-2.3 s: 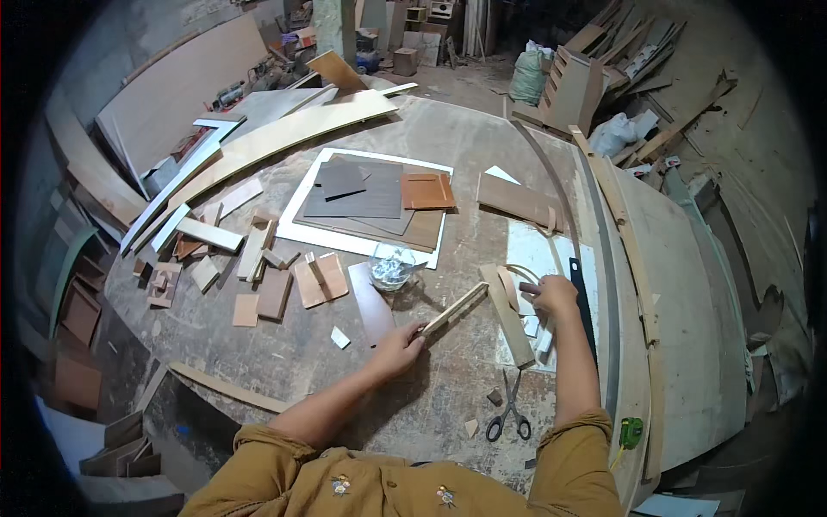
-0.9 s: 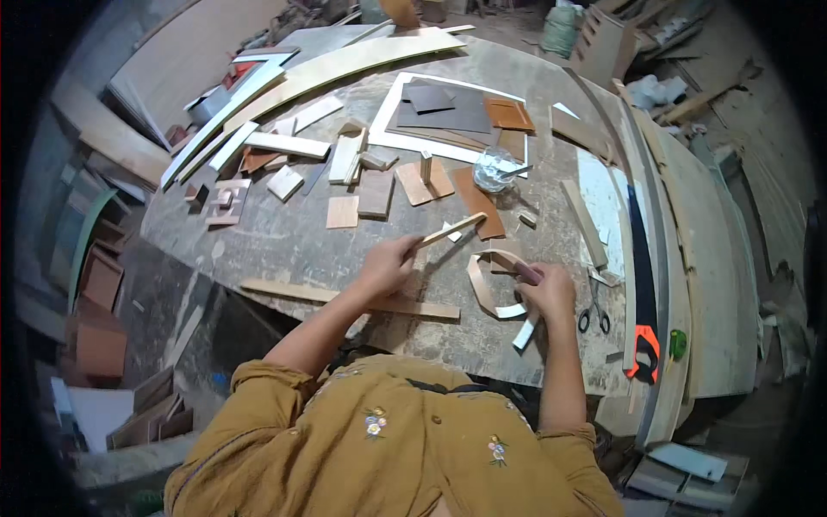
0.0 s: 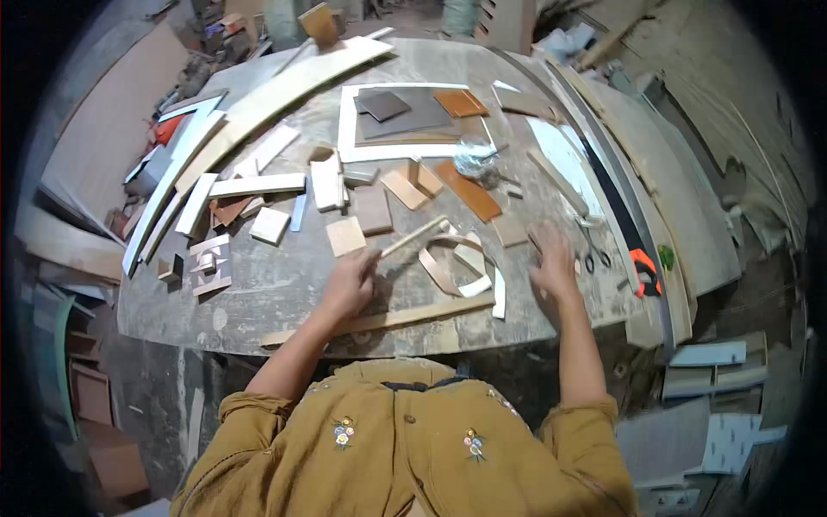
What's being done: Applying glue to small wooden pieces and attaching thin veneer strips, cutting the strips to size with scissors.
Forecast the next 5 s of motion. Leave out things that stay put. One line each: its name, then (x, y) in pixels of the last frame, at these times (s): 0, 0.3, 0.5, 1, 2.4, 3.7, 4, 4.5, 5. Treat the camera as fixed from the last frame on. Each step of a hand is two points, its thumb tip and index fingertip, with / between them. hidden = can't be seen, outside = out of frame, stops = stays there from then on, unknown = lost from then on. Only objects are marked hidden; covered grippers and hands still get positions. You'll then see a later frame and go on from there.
narrow plywood stick: (411, 238) (399, 248) (404, 241) (444, 234) (477, 238) stops
thin tan veneer strip: (437, 269) (437, 269) (437, 269) (497, 242) (506, 267) (491, 255) (487, 255) (474, 244) (450, 234)
left hand: (369, 271)/(376, 253) (366, 279)/(370, 264) (372, 272)/(376, 256) (409, 268)/(412, 249) (473, 257)/(476, 267) (477, 267)/(472, 265) (468, 258)/(470, 258) (437, 247)/(441, 257) (429, 243)/(430, 245)
right hand: (533, 271)/(530, 237) (513, 288)/(510, 278) (519, 285)/(506, 276) (529, 277)/(527, 268) (506, 276)/(507, 283) (488, 250)/(494, 252) (486, 252)/(492, 253) (499, 239)/(500, 237) (476, 228)/(481, 223)

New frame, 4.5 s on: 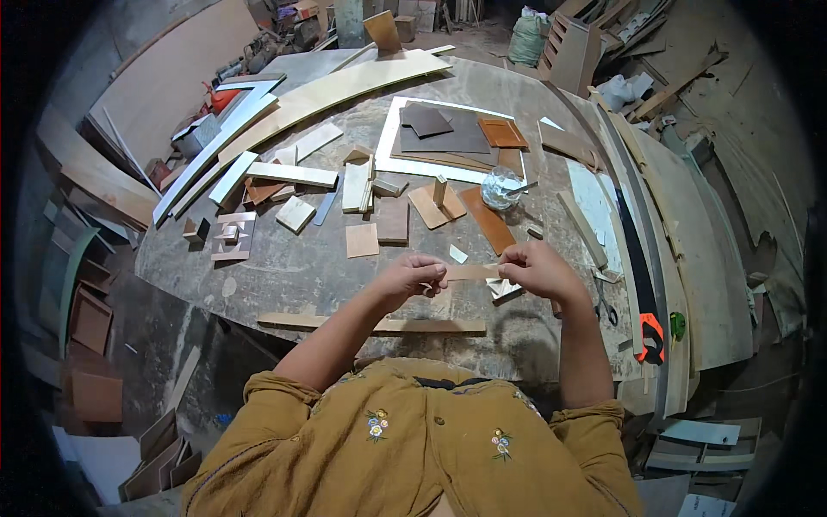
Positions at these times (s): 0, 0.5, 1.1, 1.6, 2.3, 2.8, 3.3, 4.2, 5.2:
thin tan veneer strip: (472, 271) (460, 261) (461, 272) (449, 267) (460, 270) (454, 264) (457, 248) (444, 201) (442, 197)
left hand: (444, 267)/(445, 278) (438, 261)/(440, 264) (440, 276)/(441, 277) (448, 260)/(453, 251) (448, 270)/(452, 266) (440, 259)/(443, 255) (440, 251)/(440, 252) (422, 231)/(423, 218) (443, 246)/(443, 218)
right hand: (504, 272)/(507, 271) (484, 257)/(492, 253) (485, 266)/(483, 264) (464, 258)/(455, 247) (453, 278)/(460, 263) (467, 261)/(463, 254) (481, 240)/(477, 236) (459, 187)/(469, 189) (450, 181)/(459, 182)

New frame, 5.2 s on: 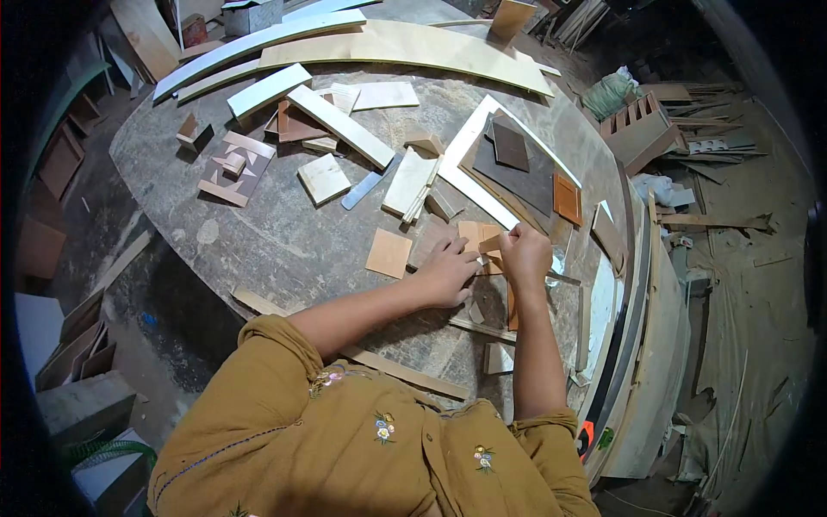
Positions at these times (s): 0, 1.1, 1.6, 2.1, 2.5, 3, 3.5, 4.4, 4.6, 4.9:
thin tan veneer strip: (491, 244) (490, 244) (490, 244) (490, 243) (495, 243) (501, 256) (521, 315) (475, 339) (487, 373) (498, 346)
left hand: (464, 292)/(479, 264) (468, 293)/(481, 263) (470, 290)/(481, 263) (467, 291)/(480, 264) (468, 289)/(481, 265) (466, 249)/(468, 238) (488, 299)/(483, 300) (414, 289)/(414, 283) (461, 334)/(470, 316) (489, 353)/(481, 349)
right hand: (509, 236)/(515, 239) (506, 240)/(515, 236) (507, 240)/(515, 236) (508, 240)/(515, 234) (509, 242)/(514, 233) (531, 280)/(537, 264) (550, 340)/(546, 320) (526, 392)/(523, 362) (506, 390)/(500, 358) (530, 360)/(535, 339)

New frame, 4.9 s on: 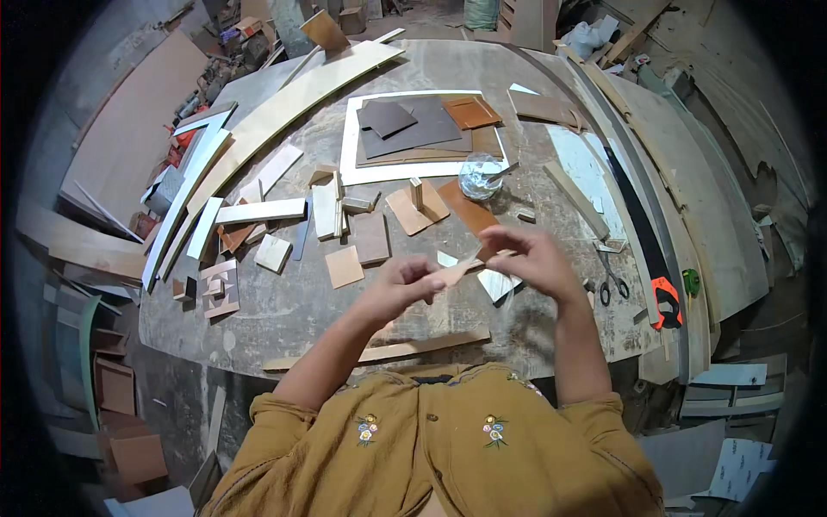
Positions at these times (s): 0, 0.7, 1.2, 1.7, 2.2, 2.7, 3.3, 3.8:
thin tan veneer strip: (455, 273) (423, 231) (427, 223) (442, 198) (452, 190) (449, 176) (475, 200) (476, 228)
black-handled scissors: (610, 280) (610, 280) (626, 281) (629, 288) (629, 290) (576, 296) (559, 309) (525, 316)
left hand: (442, 284)/(440, 286) (418, 241)/(423, 234) (425, 233)/(432, 229) (442, 217)/(447, 205) (439, 209)/(449, 209) (445, 208)/(452, 206) (454, 251)/(459, 242) (472, 248)/(473, 255)
right hand: (500, 264)/(493, 243) (576, 284)/(580, 275) (626, 298)/(628, 286) (630, 308)/(633, 302) (626, 298)/(634, 288) (585, 295)/(580, 285) (566, 321)/(564, 302) (526, 337)/(514, 307)

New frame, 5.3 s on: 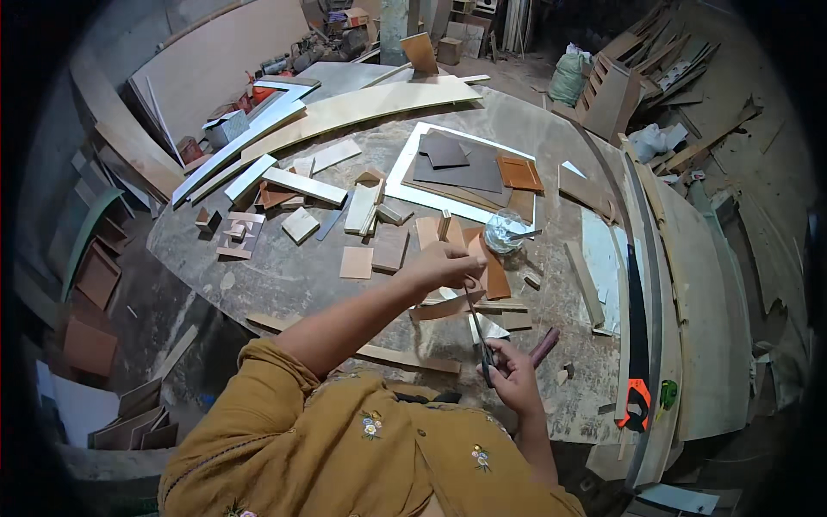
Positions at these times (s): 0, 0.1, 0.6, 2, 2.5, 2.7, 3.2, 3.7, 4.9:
thin tan veneer strip: (474, 262) (467, 245) (458, 236) (477, 281) (469, 291) (466, 296) (446, 278) (459, 291) (452, 248)
black-handled scissors: (481, 341) (482, 343) (479, 349) (502, 326) (497, 334) (494, 338) (499, 340) (500, 300) (467, 326)
left hand: (482, 262)/(478, 275) (474, 255)/(471, 258) (468, 253)/(465, 256) (466, 291)/(458, 302) (456, 303)/(443, 310) (455, 305)/(440, 311) (446, 273)/(441, 281) (456, 281)/(456, 283) (443, 250)/(437, 250)
right hand: (486, 369)/(486, 345) (489, 369)/(487, 347) (484, 372)/(485, 354) (498, 354)/(495, 332) (494, 360)/(490, 343) (490, 362)/(487, 345) (490, 361)/(490, 346) (484, 320)/(483, 300) (451, 347)/(462, 331)

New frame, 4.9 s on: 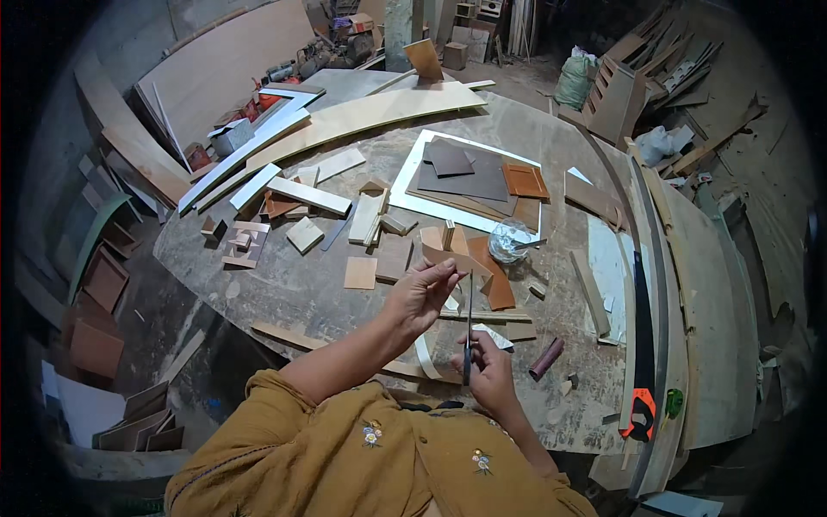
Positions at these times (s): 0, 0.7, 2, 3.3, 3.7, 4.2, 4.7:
thin tan veneer strip: (455, 260) (459, 268) (470, 297) (454, 271) (449, 239) stops
black-handled scissors: (468, 339) (476, 330) (485, 344) (555, 355) hidden hidden hidden
left hand: (446, 262)/(440, 262) (459, 271)/(457, 274) (472, 301)/(470, 302) (444, 283)/(454, 269) (432, 267)/(434, 246) (438, 267)/(441, 253) (447, 248)/(447, 229)
right hand: (452, 358)/(464, 343) (458, 348)/(470, 337) (466, 359)/(474, 355) (462, 261)/(462, 258) (458, 227)/(459, 222) (453, 227)/(456, 223) (448, 227)/(455, 226)

